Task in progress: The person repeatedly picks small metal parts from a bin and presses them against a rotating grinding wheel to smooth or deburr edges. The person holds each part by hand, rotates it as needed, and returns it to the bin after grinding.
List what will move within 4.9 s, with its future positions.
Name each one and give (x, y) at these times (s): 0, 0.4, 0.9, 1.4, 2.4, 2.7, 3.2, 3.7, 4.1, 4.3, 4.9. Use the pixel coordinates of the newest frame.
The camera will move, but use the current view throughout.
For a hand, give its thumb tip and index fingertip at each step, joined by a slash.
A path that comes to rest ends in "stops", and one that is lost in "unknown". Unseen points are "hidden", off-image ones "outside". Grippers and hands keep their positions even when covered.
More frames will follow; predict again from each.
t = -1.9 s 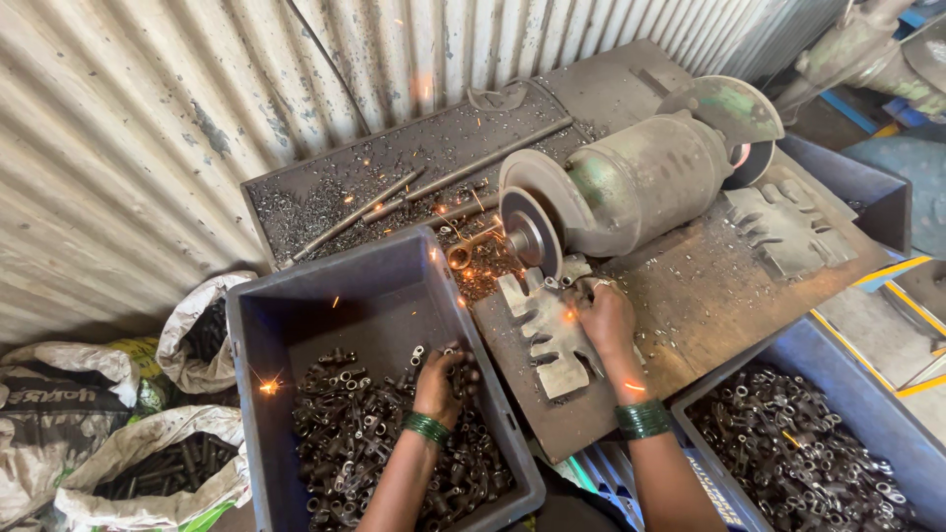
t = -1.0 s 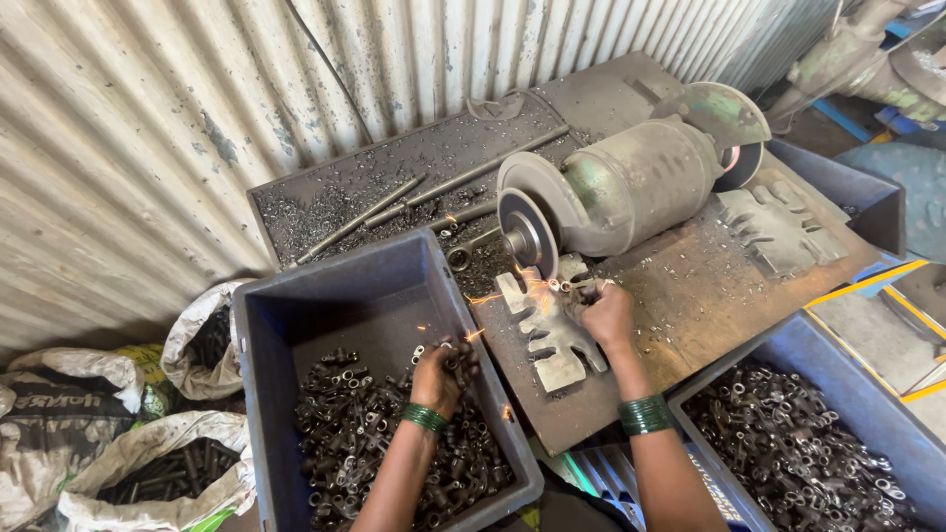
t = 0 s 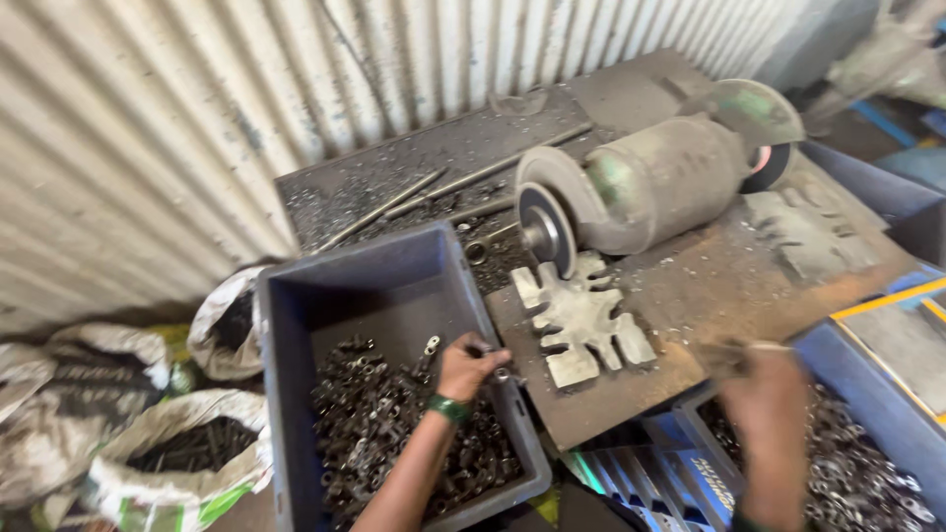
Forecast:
small dark metal part: (495, 369) (522, 349) (582, 293) (583, 282) (587, 300) (575, 283) (577, 282) (586, 291) (642, 322) hidden hidden
handful of dark metal parts: hidden hidden (366, 347) (330, 314) (459, 343) (462, 343) (463, 346) (466, 345) (468, 350) (479, 356) (504, 366)
left hand: (511, 345)/(493, 345) (501, 329)/(485, 330) (398, 351)/(376, 324) (336, 277)/(337, 281) (428, 308)/(454, 309) (433, 310)/(455, 306) (443, 313)/(458, 307) (446, 306)/(455, 304) (452, 312)/(465, 303) (469, 318)/(483, 306) (497, 325)/(513, 311)
right hand: (703, 368)/(708, 346) (544, 365)/(537, 336) (588, 306)/(601, 297) (588, 288)/(597, 275) (595, 315)/(591, 295) (586, 289)/(595, 279) (583, 287)/(593, 276) (599, 298)/(600, 283) (644, 322)/(649, 308) (658, 331)/(658, 320) (544, 346)/(544, 327)

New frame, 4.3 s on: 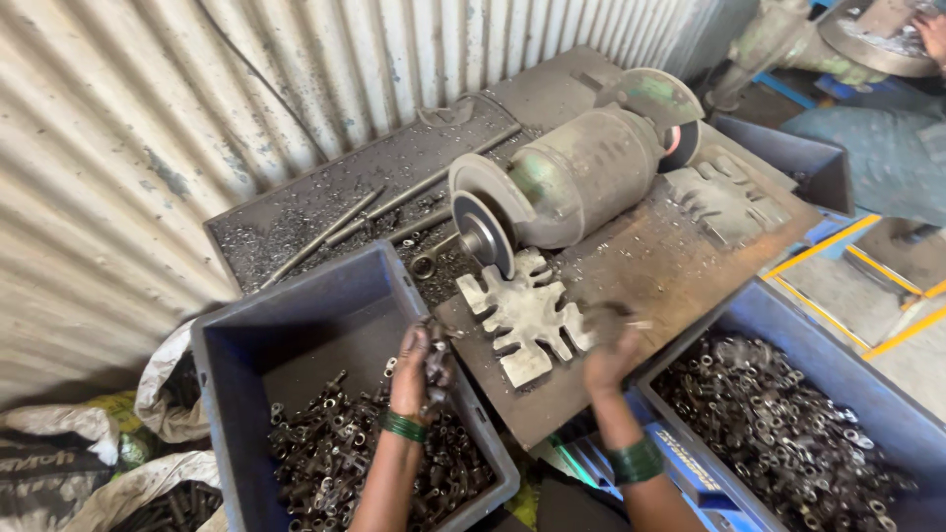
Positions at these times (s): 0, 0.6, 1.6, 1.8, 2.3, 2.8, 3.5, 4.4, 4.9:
handful of dark metal parts: (436, 366) (463, 372) (418, 366) (421, 363) (429, 363) (429, 362) (431, 369) (444, 378) (338, 356)
small dark metal part: hidden (481, 350) (535, 274) (530, 277) (540, 284) (520, 280) (535, 281) hidden hidden
small dark metal part: hidden hidden hidden hidden hidden (425, 314) (431, 317) (466, 359) (528, 289)
left hand: (420, 330)/(433, 316) (450, 332)/(465, 316) (406, 342)/(404, 336) (411, 343)/(406, 330) (424, 334)/(410, 317) (418, 335)/(416, 307) (414, 329)/(421, 315) (461, 360)/(463, 338) (323, 340)/(325, 337)
right hand: (604, 312)/(602, 301) (498, 345)/(495, 326) (532, 283)/(542, 271) (534, 282)/(543, 268) (538, 293)/(548, 281) (528, 286)/(537, 276) (530, 293)/(540, 281) (495, 380)/(479, 346) (534, 300)/(543, 289)

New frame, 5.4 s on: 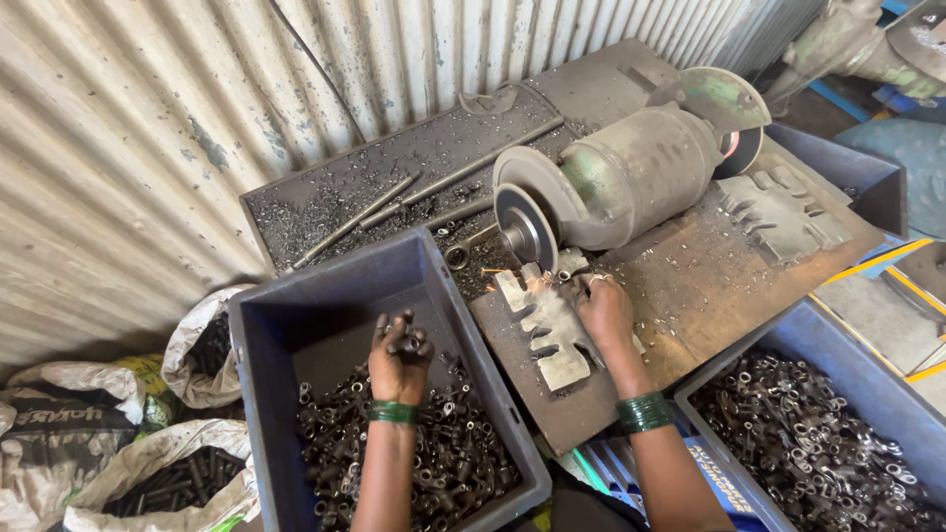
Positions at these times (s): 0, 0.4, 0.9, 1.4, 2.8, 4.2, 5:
handful of dark metal parts: (409, 344) (433, 345) (435, 335) (436, 337) (477, 374) (447, 349) (441, 352)
small dark metal part: hidden hidden hidden hidden (500, 352) (567, 280) (576, 295)
left hand: (400, 322)/(385, 310) (427, 322)/(415, 303) (431, 320)/(423, 298) (431, 317)/(431, 299) (492, 339)/(502, 344) (422, 323)/(447, 321) (439, 332)/(443, 319)
right hand: (565, 284)/(577, 272) (564, 290)/(574, 282) (581, 302)/(579, 286) (571, 281)/(575, 268) (597, 376)/(582, 330) (563, 289)/(576, 282) (581, 308)/(581, 288)

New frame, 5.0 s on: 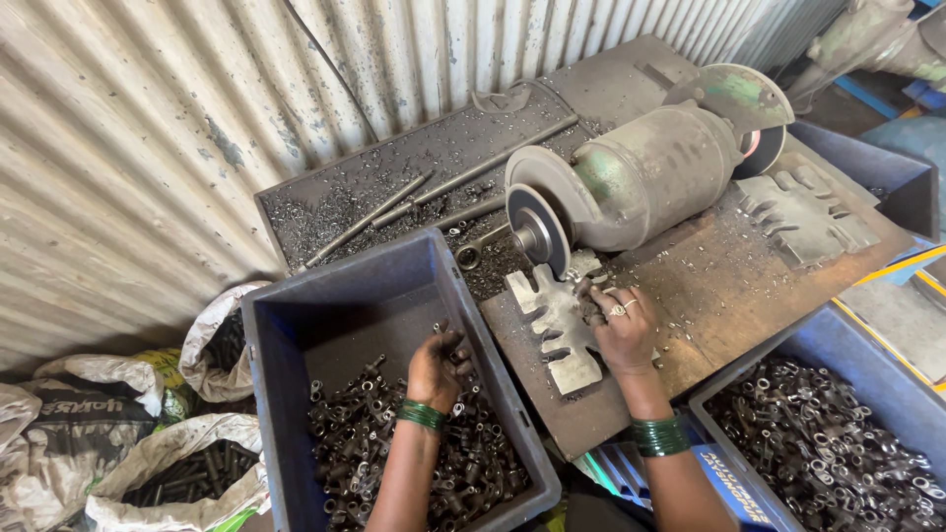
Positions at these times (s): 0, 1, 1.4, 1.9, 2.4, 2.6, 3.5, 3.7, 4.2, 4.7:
handful of dark metal parts: (451, 353) (456, 332) hidden hidden hidden hidden hidden hidden hidden hidden
small dark metal part: hidden hidden (531, 372) (589, 295) (582, 284) (577, 282) (584, 305) (569, 286) (580, 294) (611, 321)
handful of dark metal parts: hidden hidden hidden hidden hidden hidden (389, 365) (381, 356) (383, 370) (349, 349)
left hand: (449, 332)/(453, 319) (462, 321)/(459, 302) (520, 346)/(512, 318) (409, 367)/(356, 341) (400, 375)/(383, 357) (397, 375)/(386, 352) (405, 359)/(390, 339) (401, 345)/(383, 332) (400, 365)/(387, 347) (337, 299)/(355, 306)
right hand: (594, 310)/(594, 290) (663, 293)/(670, 286) (531, 398)/(529, 357) (584, 302)/(600, 289) (582, 287)/(590, 278) (581, 282)/(586, 272) (583, 311)/(584, 290) (577, 293)/(584, 282) (578, 301)/(585, 288) (622, 332)/(627, 317)

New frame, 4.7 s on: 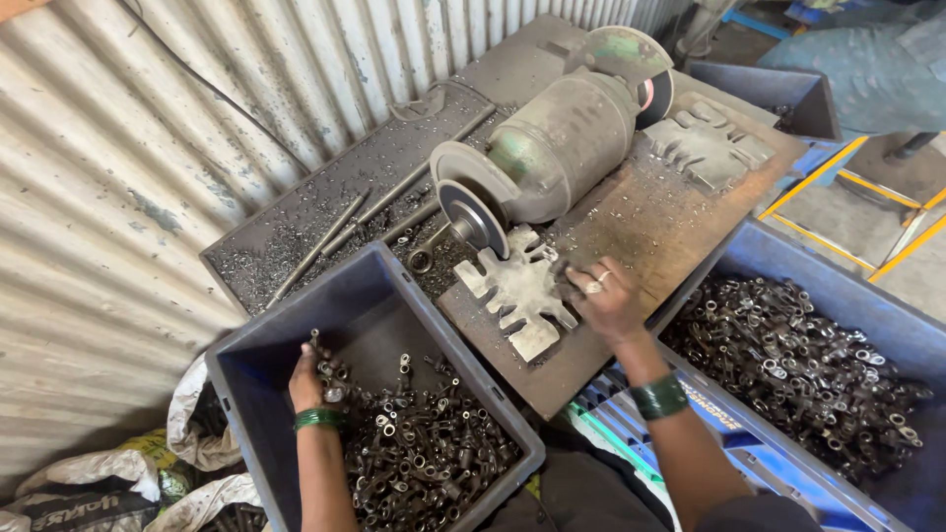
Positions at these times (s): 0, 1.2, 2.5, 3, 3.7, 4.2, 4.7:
handful of dark metal parts: (328, 369) (391, 369) (439, 363) (437, 369) (438, 369) (451, 376) (471, 365)
small dark metal part: hidden hidden hidden hidden hidden (474, 347) (509, 317)
left hand: (304, 325)/(324, 328) (373, 349)/(382, 340) (419, 346)/(426, 330) (420, 348)/(429, 344) (429, 345)/(436, 344) (454, 344)/(458, 346) (461, 338)/(463, 336)
right hand: (576, 286)/(575, 270) (535, 267)/(538, 256) (540, 257)/(546, 244) (526, 255)/(535, 241) (551, 267)/(552, 258) (710, 258)/(738, 248) (526, 331)/(508, 297)

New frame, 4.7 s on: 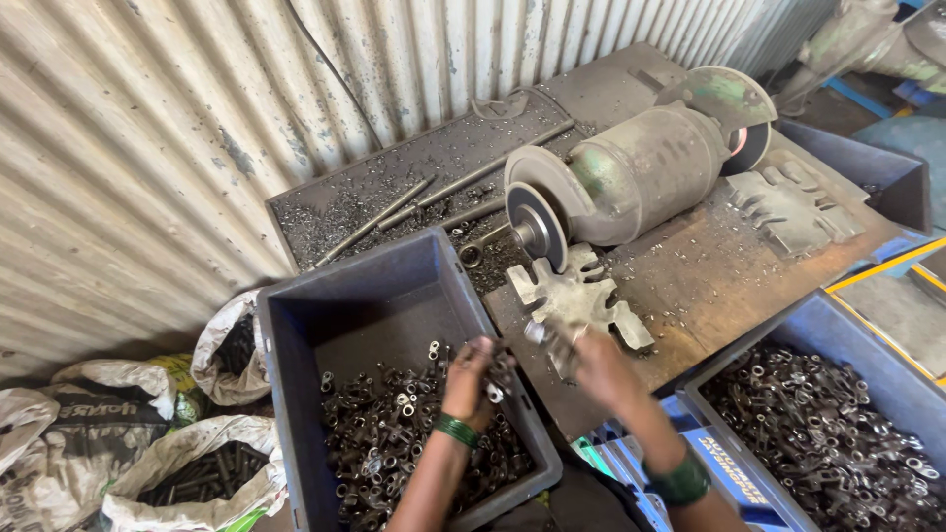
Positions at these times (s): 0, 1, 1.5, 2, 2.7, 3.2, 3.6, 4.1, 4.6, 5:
handful of dark metal parts: (495, 372) (487, 393) (481, 395) (482, 388) (476, 392) (481, 391) (516, 392) hidden hidden hidden
small dark metal part: (544, 335) (585, 276) (586, 279) (580, 285) (586, 278) (610, 309) hidden hidden hidden hidden
small dark metal part: hidden hidden hidden hidden hidden hidden (533, 390) (573, 315) (586, 277) (583, 276)
left hand: (491, 344)/(494, 343) (481, 383)/(484, 363) (472, 380)/(480, 357) (471, 373)/(471, 353) (465, 379)/(467, 354) (472, 374)/(470, 354) (538, 401)/(531, 378) (467, 380)/(462, 340) (439, 379)/(393, 361) (433, 388)/(397, 357)
right hand: (557, 353)/(547, 316) (579, 277)/(589, 262) (576, 282)/(589, 278) (585, 288)/(585, 272) (573, 282)/(585, 274) (602, 315)/(618, 305) (689, 382)/(672, 348) (578, 324)/(573, 315) (576, 283)/(589, 275) (573, 278)/(585, 268)

